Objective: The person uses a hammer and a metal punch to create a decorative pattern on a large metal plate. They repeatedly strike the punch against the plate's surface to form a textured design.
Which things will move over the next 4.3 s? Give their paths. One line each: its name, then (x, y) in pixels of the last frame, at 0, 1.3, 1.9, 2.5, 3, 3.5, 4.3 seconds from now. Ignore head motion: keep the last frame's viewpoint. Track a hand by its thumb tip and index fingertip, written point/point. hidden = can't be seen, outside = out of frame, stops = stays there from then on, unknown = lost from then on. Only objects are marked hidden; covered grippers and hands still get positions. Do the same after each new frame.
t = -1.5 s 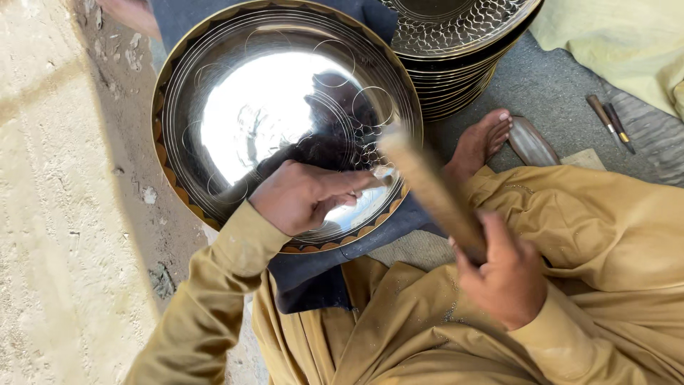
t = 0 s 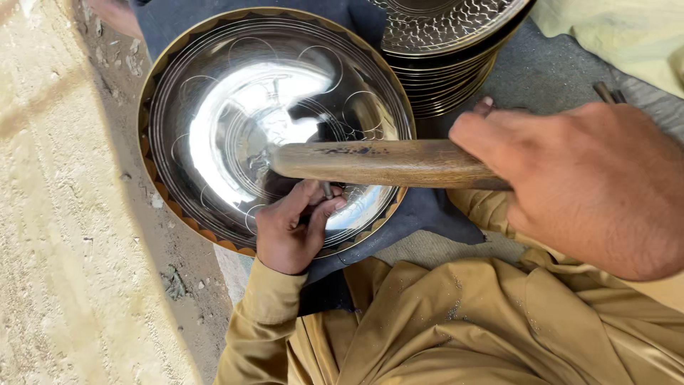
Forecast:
wooden mallet stick: (427, 164) (302, 144) (416, 133) (442, 207) (450, 219) (350, 114) (438, 159)
metal punch: (326, 189) (299, 194) (315, 183) (363, 194) (382, 214) (312, 184) (336, 185)
left hand: (336, 200)/(328, 170) (321, 203)/(306, 185) (336, 203)/(321, 177) (358, 216)/(371, 181) (354, 222)/(388, 205) (330, 207)/(318, 177) (342, 208)/(336, 171)
right hand: (507, 190)/(483, 145) (397, 160)/(348, 102) (475, 146)/(447, 108) (480, 255)/(484, 212) (455, 258)/(470, 225) (447, 165)/(423, 114) (510, 184)/(486, 144)

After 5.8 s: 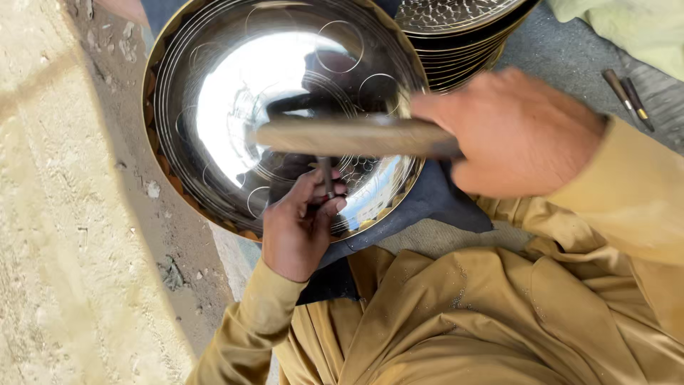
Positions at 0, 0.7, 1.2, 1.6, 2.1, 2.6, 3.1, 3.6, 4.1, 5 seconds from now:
wooden mallet stick: (390, 138) (474, 171) (459, 241) (515, 201) (485, 216) (403, 147) (334, 121) (351, 57) (397, 74) (515, 232)
metal punch: (327, 178) (369, 186) (380, 230) (379, 201) (382, 210) (328, 176) (289, 186) (188, 230) (194, 219) (222, 232)
left hand: (337, 203)/(332, 169) (359, 213)/(375, 172) (366, 246)/(403, 233) (363, 231)/(392, 183) (361, 231)/(389, 198) (333, 205)/(324, 169) (317, 209)/(293, 186) (235, 233)/(195, 217) (240, 230)/(216, 215) (266, 240)/(243, 222)
right hand: (472, 158)/(425, 124) (492, 223)/(505, 193) (471, 259)/(480, 232) (488, 237)/(519, 227) (474, 247)/(495, 233) (471, 181)/(437, 143) (417, 122)/(381, 95) (413, 122)/(419, 64) (416, 158)/(426, 132) (518, 225)/(494, 179)

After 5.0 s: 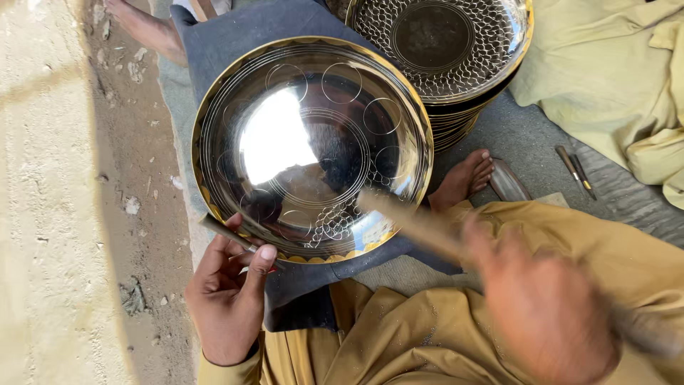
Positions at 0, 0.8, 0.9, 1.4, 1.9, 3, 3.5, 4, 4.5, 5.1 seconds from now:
wooden mallet stick: (492, 262) (430, 186) (409, 180) (360, 138) (392, 179) (357, 153) (395, 152) (414, 203) (445, 221) (341, 122)
metal punch: (230, 234) (299, 205) (295, 204) (300, 201) (324, 198) (303, 199) (290, 211) (346, 206) (329, 203) (301, 192)
left hand: (270, 247)/(250, 227) (318, 223)/(301, 196) (319, 221)/(299, 200) (319, 220)/(305, 197) (328, 218)/(328, 188) (320, 215)/(311, 189) (316, 223)/(297, 210) (335, 229)/(349, 197) (334, 226)/(338, 186) (319, 218)/(309, 188)
right hand: (494, 256)/(476, 216) (475, 245)/(470, 185) (467, 225)/(451, 170) (439, 172)/(409, 129) (458, 201)/(433, 165) (431, 185)/(407, 146) (389, 157)/(368, 138) (447, 249)/(454, 221) (442, 268)/(464, 253) (412, 178)/(385, 124)

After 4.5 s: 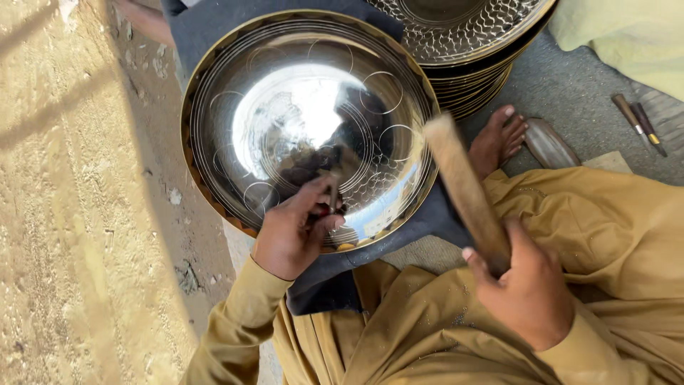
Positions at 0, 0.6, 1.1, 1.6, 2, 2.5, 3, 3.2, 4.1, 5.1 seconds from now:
wooden mallet stick: (470, 198) (332, 102) (401, 136) (389, 113) (371, 105) (418, 147) (438, 210) (448, 177) (338, 92) (423, 119)
metal punch: (333, 192) (305, 182) (323, 181) (294, 198) (299, 196) (324, 181) (368, 202) (339, 185) (296, 200) (313, 188)
left hand: (342, 215)/(340, 172) (327, 208)/(312, 177) (336, 208)/(323, 167) (323, 211)/(293, 191) (327, 207)/(296, 187) (340, 205)/(328, 169) (351, 221)/(373, 190) (353, 212)/(350, 178) (330, 209)/(302, 195) (336, 207)/(313, 184)
right hand: (468, 251)/(494, 233) (420, 157)/(385, 96) (460, 178)/(451, 136) (395, 142)/(382, 118) (395, 118)/(373, 81) (489, 166)/(459, 143) (467, 251)/(476, 215) (461, 225)/(478, 197) (354, 104)/(338, 76) (429, 133)/(412, 102)

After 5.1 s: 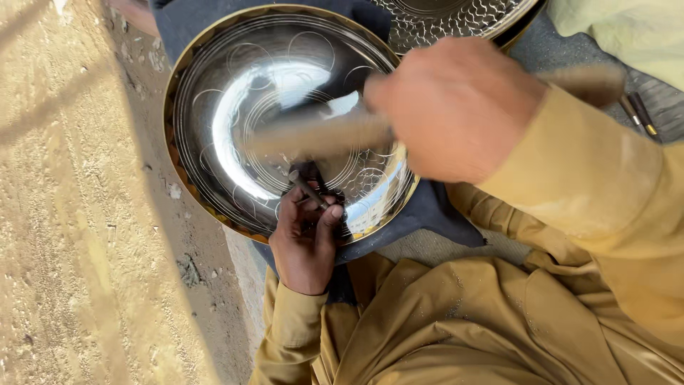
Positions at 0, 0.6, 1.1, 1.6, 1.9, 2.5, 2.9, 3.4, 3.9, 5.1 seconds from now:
wooden mallet stick: (411, 120) (367, 110) (374, 112) (371, 102) (393, 106) (338, 92) (415, 92) (429, 154) (457, 206) (471, 200)
metal punch: (310, 191) (315, 188) (319, 185) (315, 189) (304, 205) (310, 198) (314, 193) (351, 185) (384, 205) (396, 195)
left hand: (333, 209)/(310, 188) (329, 217)/(299, 211) (343, 207)/(322, 182) (342, 207)/(316, 185) (337, 211)/(305, 207) (336, 214)/(301, 200) (347, 205)/(322, 192) (361, 207)/(350, 174) (376, 215)/(392, 183) (381, 215)/(399, 184)
right hand: (418, 133)/(400, 103) (339, 125)/(334, 110) (462, 139)/(436, 115) (398, 127)/(380, 97) (356, 138)/(356, 110) (326, 130)/(323, 110) (411, 118)/(412, 105) (511, 179)/(482, 136) (491, 249)/(505, 214) (499, 245)/(517, 213)

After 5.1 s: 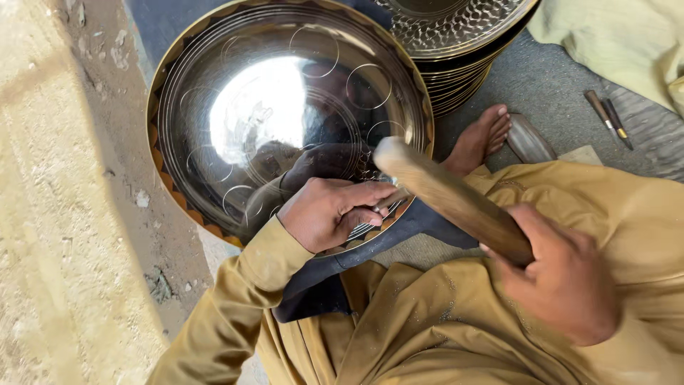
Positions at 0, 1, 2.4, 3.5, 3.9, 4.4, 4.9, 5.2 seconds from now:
wooden mallet stick: (462, 205) (474, 214) (462, 194) (448, 131) (452, 131) (442, 167) (544, 210) (457, 183)
metal punch: (391, 199) (410, 207) (374, 186) (355, 177) (329, 183) (348, 180) (401, 192) (388, 177)
left hand: (376, 219)/(395, 188) (376, 220)/(409, 196) (361, 208)/(375, 171) (354, 198)/(353, 166) (346, 196)/(330, 164) (353, 200)/(351, 167) (359, 202)/(399, 184) (362, 196)/(387, 166)
right hand: (488, 249)/(506, 219) (487, 260)/(508, 244) (505, 244)/(509, 207) (497, 200)/(492, 147) (504, 178)/(503, 120) (496, 216)/(505, 165) (496, 241)/(521, 222) (493, 226)/(503, 192)

